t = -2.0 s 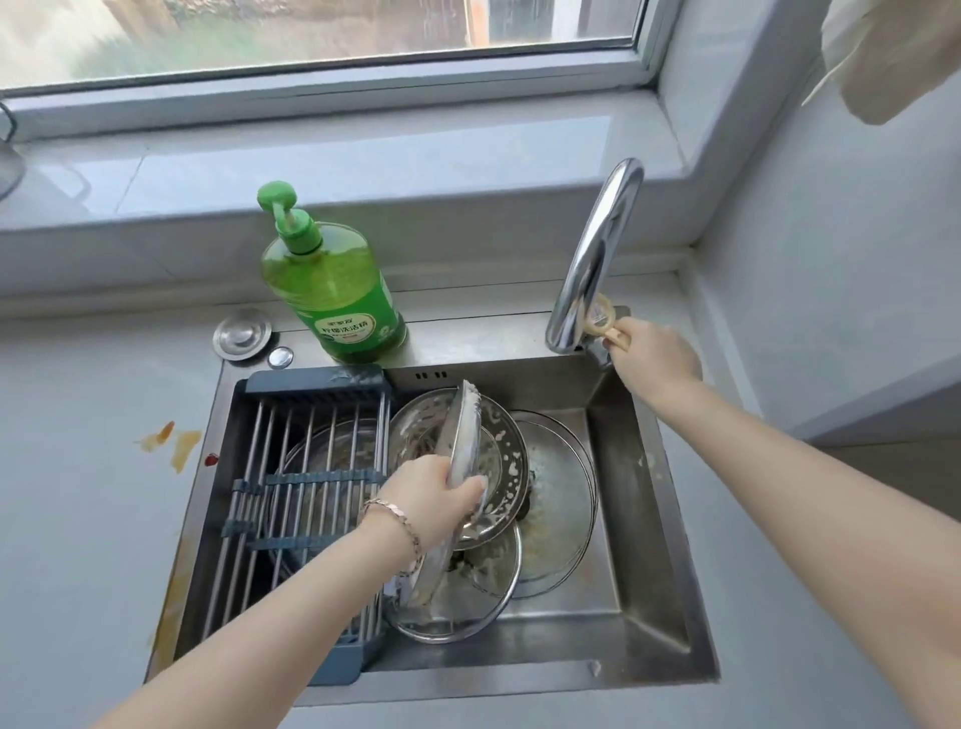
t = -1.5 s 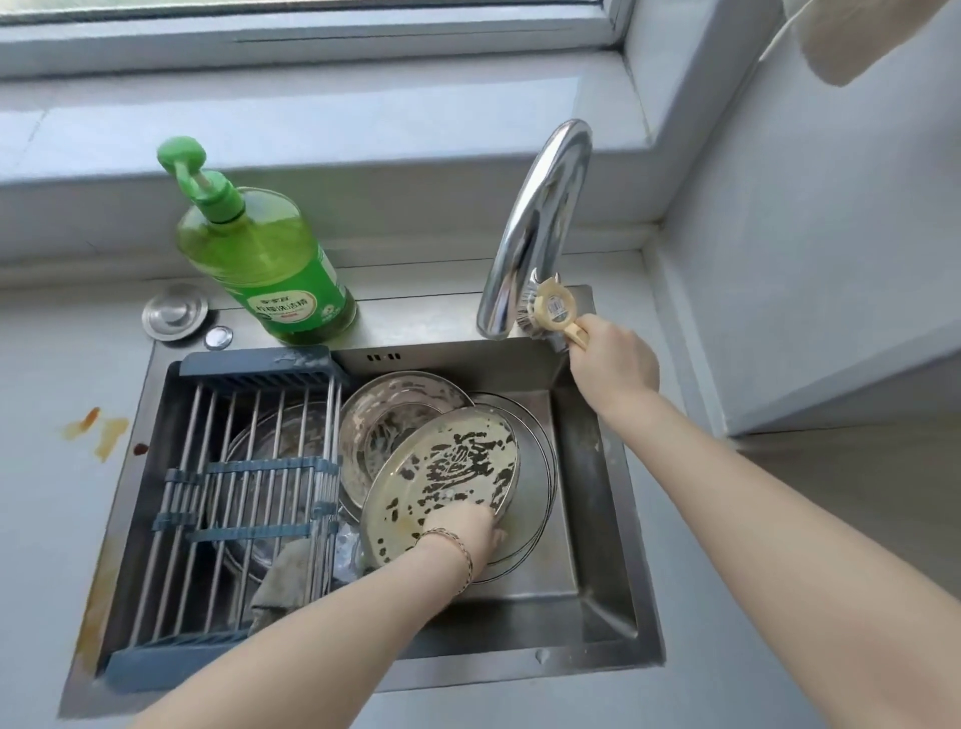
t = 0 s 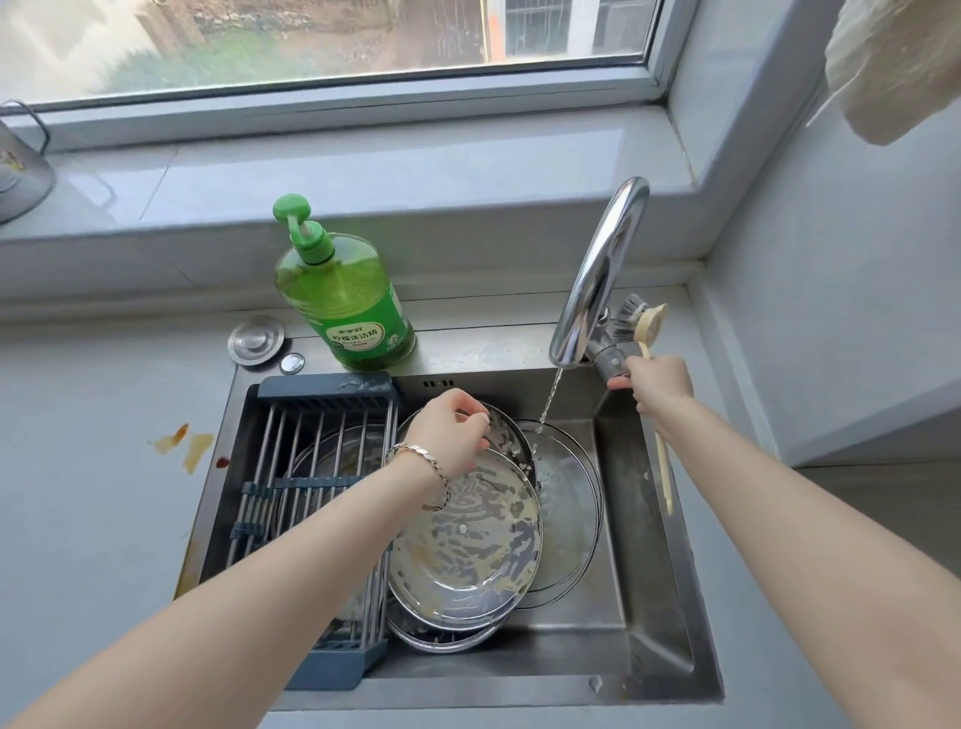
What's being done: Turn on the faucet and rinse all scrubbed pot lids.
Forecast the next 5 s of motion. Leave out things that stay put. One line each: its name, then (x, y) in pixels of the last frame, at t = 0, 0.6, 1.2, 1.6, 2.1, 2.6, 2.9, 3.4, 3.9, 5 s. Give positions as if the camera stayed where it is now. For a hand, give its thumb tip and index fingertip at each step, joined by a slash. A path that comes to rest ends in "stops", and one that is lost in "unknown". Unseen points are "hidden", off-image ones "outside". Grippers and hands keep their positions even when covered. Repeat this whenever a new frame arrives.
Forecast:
dish brush with long beige handle: (652, 376) (551, 581) (512, 595) (498, 614) (512, 622) (667, 575) (663, 533) (726, 451) (700, 530) (700, 530)
steel pot lid with white knob: (463, 534) (463, 534) (463, 534) (463, 534) (463, 534) (463, 534) (463, 534) (463, 534) (463, 534) (595, 584)
left hand: (480, 411)/(488, 413) (517, 373)/(543, 384) (531, 400)/(541, 430) (512, 398)/(505, 447) (519, 424)/(546, 443) (488, 446)/(495, 435) (489, 488)/(499, 472) (476, 504)/(492, 497) (423, 523)/(437, 515) (455, 580)/(464, 598)
right hand: (630, 365)/(630, 368) (544, 472)/(530, 515) (555, 481)/(544, 423) (539, 481)/(523, 448) (542, 484)/(531, 432) (616, 521)/(606, 446) (635, 526)/(623, 464) (722, 447)/(710, 445) (532, 542)/(551, 533) (645, 502)/(652, 531)

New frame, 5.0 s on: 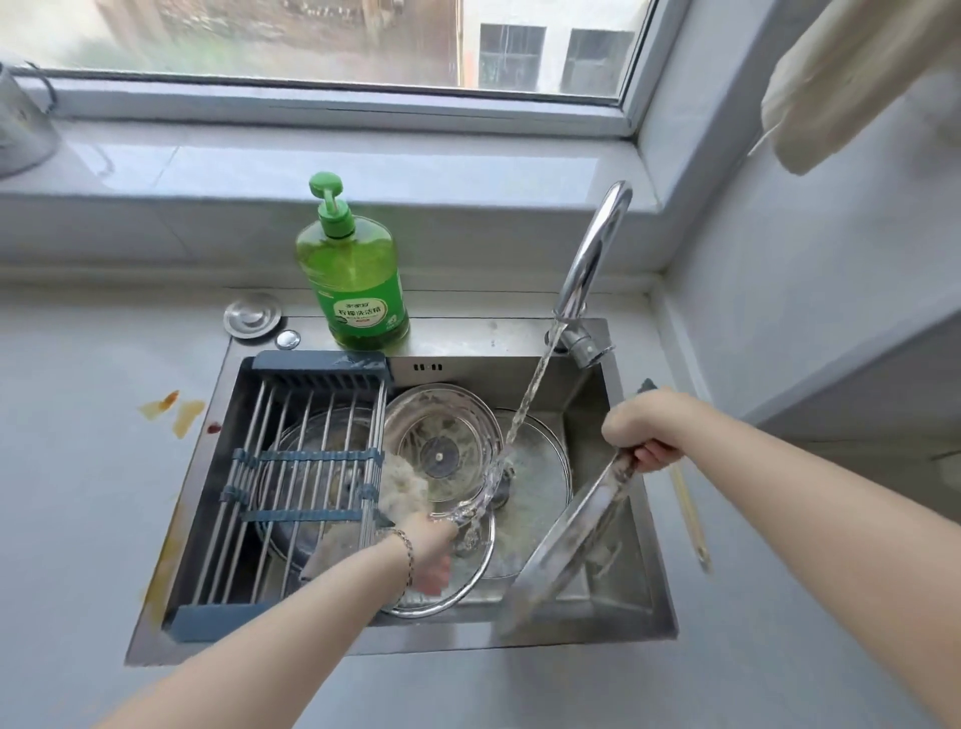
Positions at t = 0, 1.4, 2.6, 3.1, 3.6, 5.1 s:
steel pot lid with white knob: (578, 519) (496, 445) (452, 377) (499, 443) (533, 504) (476, 471)
left hand: (450, 528)/(457, 546) (411, 418)/(427, 425) (371, 401)/(378, 378) (416, 472)/(415, 485) (440, 559)/(446, 565) (463, 441)/(463, 478)
right hand: (620, 451)/(628, 468) (441, 458)/(444, 401) (490, 490)/(468, 469) (599, 405)/(579, 402) (615, 442)/(636, 472) (576, 388)/(567, 409)

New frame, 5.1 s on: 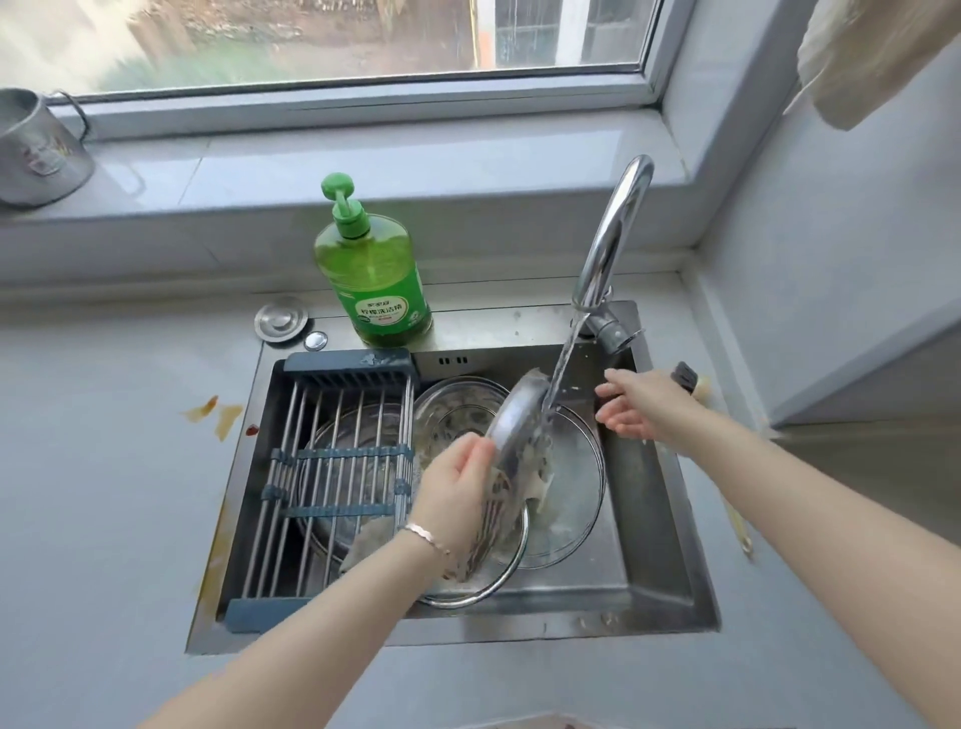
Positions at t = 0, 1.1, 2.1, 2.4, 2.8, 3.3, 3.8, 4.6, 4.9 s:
steel pot lid with white knob: (503, 466) (555, 450) (534, 465) (566, 455) (537, 476) (505, 423) (533, 498) (356, 429) (371, 478)
left hand: (487, 438)/(488, 475) (452, 463)/(499, 491) (436, 436)/(445, 438) (492, 423)/(483, 446) (503, 418)/(497, 417) (509, 398)/(501, 381) (415, 438)/(418, 436) (255, 480)/(261, 464) (280, 486)/(286, 467)
right hand: (603, 377)/(595, 399) (621, 369)/(649, 406) (609, 448)/(603, 469) (656, 417)/(659, 451) (556, 399)/(561, 404) (541, 398)/(530, 410) (559, 482)/(555, 489) (331, 419)/(331, 420) (339, 451)/(336, 452)

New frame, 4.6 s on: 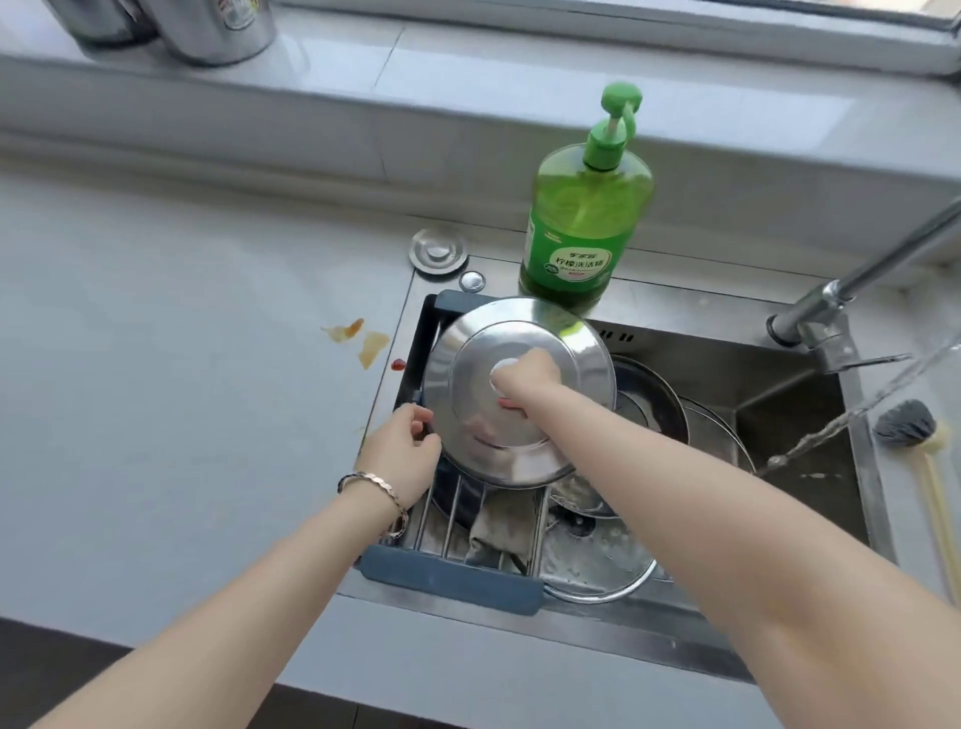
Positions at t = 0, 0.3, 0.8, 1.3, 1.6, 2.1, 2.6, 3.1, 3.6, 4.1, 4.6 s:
steel pot lid with white knob: (518, 391) (528, 442) (553, 423) (601, 437) stops
domed steel lid with glass center and dark knob: (623, 421) (623, 421) (623, 421) (605, 434) (620, 439) (804, 535) (790, 501) (816, 468) (829, 471) (849, 460) (808, 380)
left hand: (431, 428)/(430, 409) (449, 438)/(448, 417) (499, 453)/(491, 429) (570, 415)/(577, 405) (592, 431)/(603, 424) (647, 492)/(650, 483) (681, 453)/(679, 484) (680, 414)/(654, 409) (696, 418)/(686, 416) (713, 402)/(714, 400) (672, 338)/(657, 328)
right hand: (504, 376)/(501, 376) (500, 411)/(498, 412) (513, 416)/(500, 396) (639, 470)/(656, 480) (668, 474)/(660, 474) (892, 524)/(875, 513) (887, 608)/(874, 519) (752, 484)/(757, 411) (709, 455)/(691, 379) (771, 394)/(833, 360) (721, 538)/(673, 472)

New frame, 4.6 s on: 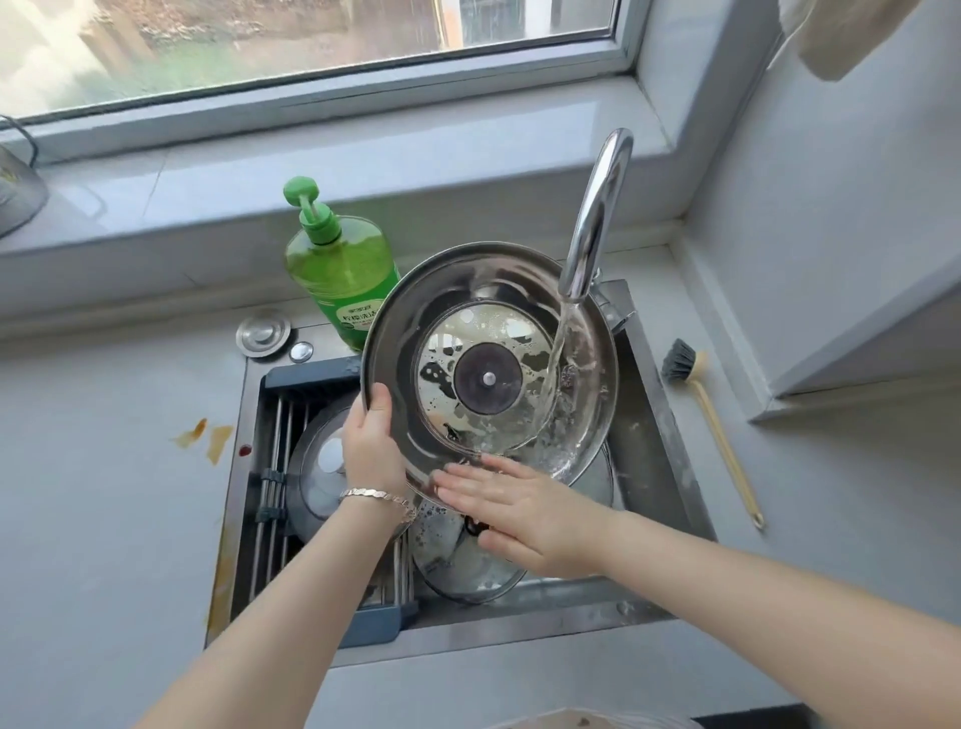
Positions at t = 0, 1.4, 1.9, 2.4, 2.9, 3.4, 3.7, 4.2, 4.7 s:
domed steel lid with glass center and dark knob: (488, 377) (555, 465) (586, 477) (540, 462) (472, 438) (491, 447) (490, 434) (459, 384) (511, 397)
left hand: (377, 377)/(386, 366) (484, 442)/(503, 480) (457, 484)/(469, 493) (416, 403)/(455, 429) (385, 381)/(408, 396) (439, 372)/(455, 391) (426, 369)/(433, 403) (388, 360)/(409, 381) (408, 360)/(422, 373)
right hand: (469, 526)/(435, 480) (597, 480)/(634, 477) (642, 372)/(639, 396) (646, 434)/(611, 448) (562, 404)/(543, 434) (524, 375)/(525, 395) (517, 351)/(535, 363) (555, 386)/(561, 372) (582, 383)/(587, 400)

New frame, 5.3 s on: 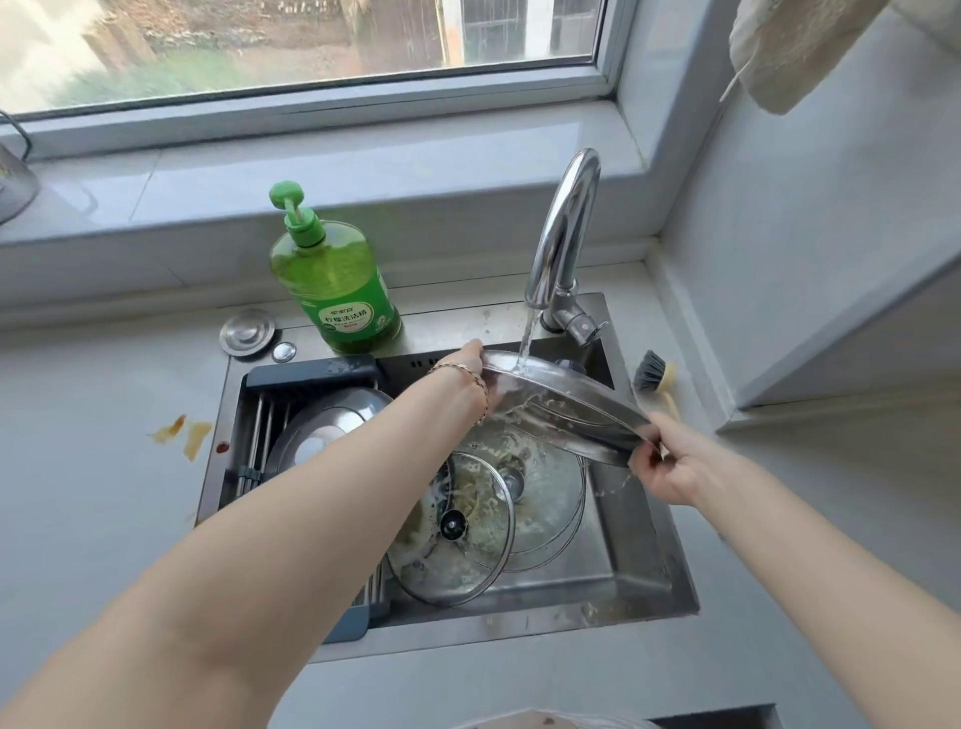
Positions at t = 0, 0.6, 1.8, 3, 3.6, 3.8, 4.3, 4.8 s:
domed steel lid with glass center and dark knob: (563, 404) (440, 428) (468, 521) (293, 507) (329, 497) (333, 493) (327, 499) (322, 498)
glass pot lid with small black knob: (452, 525) (452, 525) (452, 525) (452, 525) (452, 525) (427, 474) (428, 417) (467, 351)
left hand: (491, 343)/(496, 358) (398, 407)/(413, 410) (395, 468)/(399, 491) (247, 478)/(253, 494) (378, 481)/(355, 445) (377, 479)/(355, 445) (389, 476)/(372, 442) (436, 397)/(444, 414)
right hand: (627, 411)/(642, 425) (534, 450)/(514, 470) (550, 457)/(552, 486) (338, 470)/(372, 475) (510, 510)/(536, 502) (495, 522)/(500, 532) (523, 463)/(527, 453) (598, 498)/(585, 453)

